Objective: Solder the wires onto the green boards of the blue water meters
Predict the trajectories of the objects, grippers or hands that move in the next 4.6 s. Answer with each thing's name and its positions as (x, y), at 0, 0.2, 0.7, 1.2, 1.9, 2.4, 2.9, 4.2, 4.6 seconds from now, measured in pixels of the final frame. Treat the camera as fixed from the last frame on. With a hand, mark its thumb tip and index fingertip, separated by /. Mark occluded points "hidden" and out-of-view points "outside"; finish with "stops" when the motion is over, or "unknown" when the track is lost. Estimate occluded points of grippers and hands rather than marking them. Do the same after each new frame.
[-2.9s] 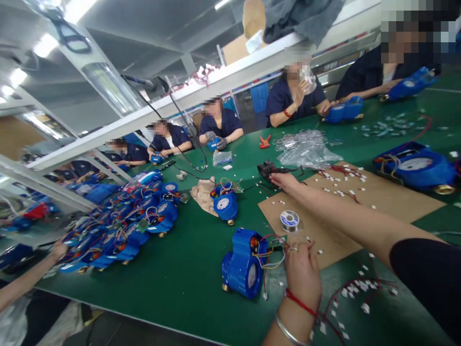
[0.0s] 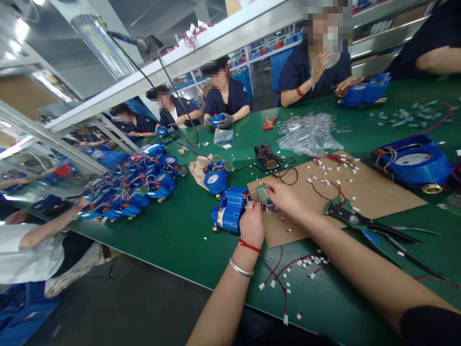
black soldering iron: (274, 160) (274, 160) (274, 160) (274, 160) (274, 160) (270, 155) (316, 178) (309, 207) (311, 207)
right hand: (267, 190)/(259, 183) (267, 191)/(260, 184) (264, 194)/(256, 188) (262, 193)/(257, 186) (265, 180)/(262, 176) (263, 157)/(268, 150) (298, 174)/(298, 171) (292, 205)/(294, 205) (292, 205)/(294, 206)

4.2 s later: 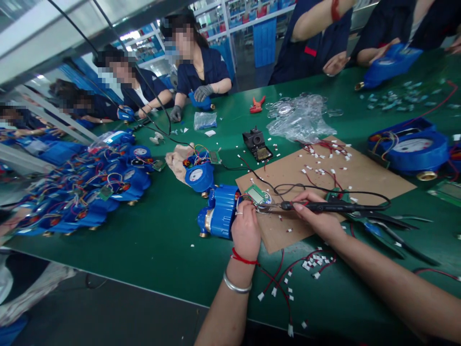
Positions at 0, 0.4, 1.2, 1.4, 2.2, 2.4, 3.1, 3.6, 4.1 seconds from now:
black soldering iron: (313, 207) (315, 206) (315, 203) (314, 203) (314, 204) (317, 200) (319, 193) stops
left hand: (254, 210)/(257, 209) (254, 210)/(257, 209) (254, 211)/(258, 209) (255, 211)/(258, 209) (254, 211)/(257, 209) (262, 215)/(263, 212) (244, 241)/(248, 228) (256, 224)/(259, 220) (252, 218)/(261, 215)
right hand: (294, 205)/(295, 204) (294, 204)/(295, 204) (298, 202)/(297, 203) (297, 202)/(296, 204) (297, 202)/(295, 204) (305, 197)/(303, 197) (309, 191)/(305, 193) stops

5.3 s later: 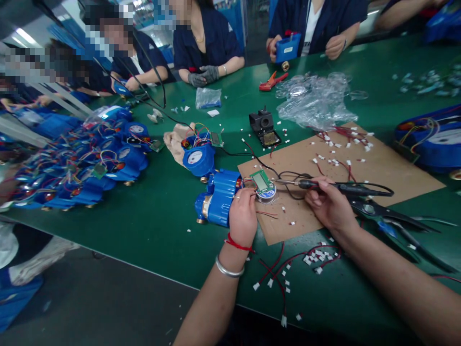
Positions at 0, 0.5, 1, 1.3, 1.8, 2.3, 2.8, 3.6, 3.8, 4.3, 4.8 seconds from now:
right hand: (319, 183)/(315, 183) (308, 180)/(307, 180) (301, 189)/(301, 189) (299, 190)/(299, 189) (299, 191)/(300, 189) (307, 183)/(306, 183) (312, 176)/(310, 178) (314, 175)/(310, 176) (313, 175)/(310, 175) (309, 179)/(307, 180) (303, 182)/(302, 186)

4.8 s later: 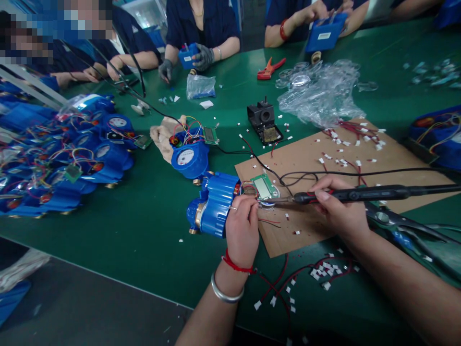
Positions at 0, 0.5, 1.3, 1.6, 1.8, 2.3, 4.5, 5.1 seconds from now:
green circuit board: (264, 187) (264, 187) (264, 187) (264, 187) (264, 187) (264, 187) (263, 206) (263, 191)
black soldering iron: (339, 196) (338, 195) (347, 188) (344, 190) (339, 195) (336, 194) (273, 125) (273, 125)
left hand: (256, 205)/(261, 205) (256, 205)/(261, 204) (255, 205)/(261, 205) (255, 205)/(261, 205) (256, 205)/(261, 205) (256, 205)/(261, 205) (231, 220)/(242, 206) (224, 226)/(201, 205)
right hand: (314, 192)/(312, 194) (312, 192)/(311, 195) (325, 183)/(322, 187) (322, 186)/(319, 189) (314, 190)/(313, 193) (312, 190)/(312, 193) (286, 176)/(278, 169) (290, 196)/(279, 189)

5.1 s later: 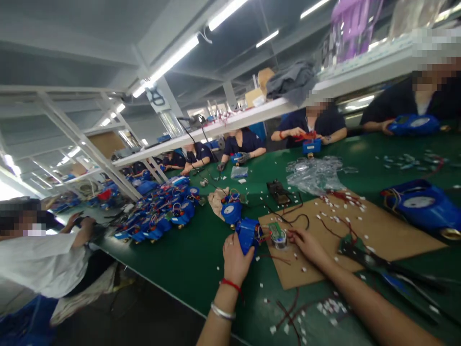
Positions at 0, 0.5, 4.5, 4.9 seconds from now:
blue water meter: (246, 235) (246, 247) (215, 221) (215, 221)
green circuit board: (276, 232) (273, 234) (245, 200) (245, 200)
blue water meter: hidden hidden outside (240, 271)
green circuit board: hidden hidden (377, 281) (220, 290)
left hand: (250, 248)/(238, 233) (243, 249)/(233, 237) (213, 267)/(215, 262) (205, 284)/(214, 280)
right hand: (294, 236)/(287, 233) (296, 238)/(288, 233) outside (247, 254)/(248, 258)

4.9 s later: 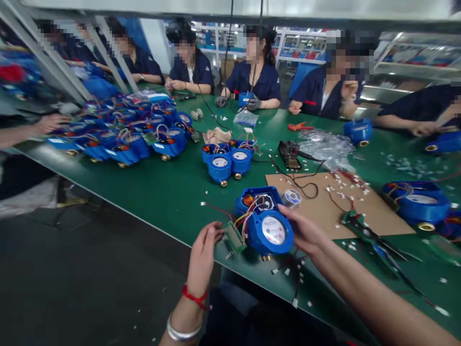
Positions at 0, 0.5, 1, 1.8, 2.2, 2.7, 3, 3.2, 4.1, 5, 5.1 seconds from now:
blue water meter: (265, 224) (237, 225) (236, 225) (230, 225) (238, 224) (252, 193) (257, 191) (254, 193) stops
green circuit board: (234, 237) (214, 214) (229, 178) (272, 195) (280, 196) (296, 192) (297, 190) (299, 189) (290, 192) stops
left hand: (213, 228)/(219, 224) (208, 216)/(210, 213) (226, 192)/(215, 178) (232, 206)/(221, 198) (248, 208)/(235, 200) (269, 193)/(258, 171) (280, 195)/(278, 176) (296, 205)/(300, 196) (287, 202)/(290, 198) (284, 203)/(285, 199) (283, 203)/(285, 199)
right hand: (277, 208)/(272, 211) (250, 212)/(242, 218) (263, 219)/(258, 209) (282, 202)/(276, 185) (291, 203)/(283, 195) (302, 201)/(298, 191) (302, 199)/(299, 189) (304, 198)/(299, 189) (296, 197)/(291, 188) (305, 168)/(305, 163) (300, 161)/(302, 157)

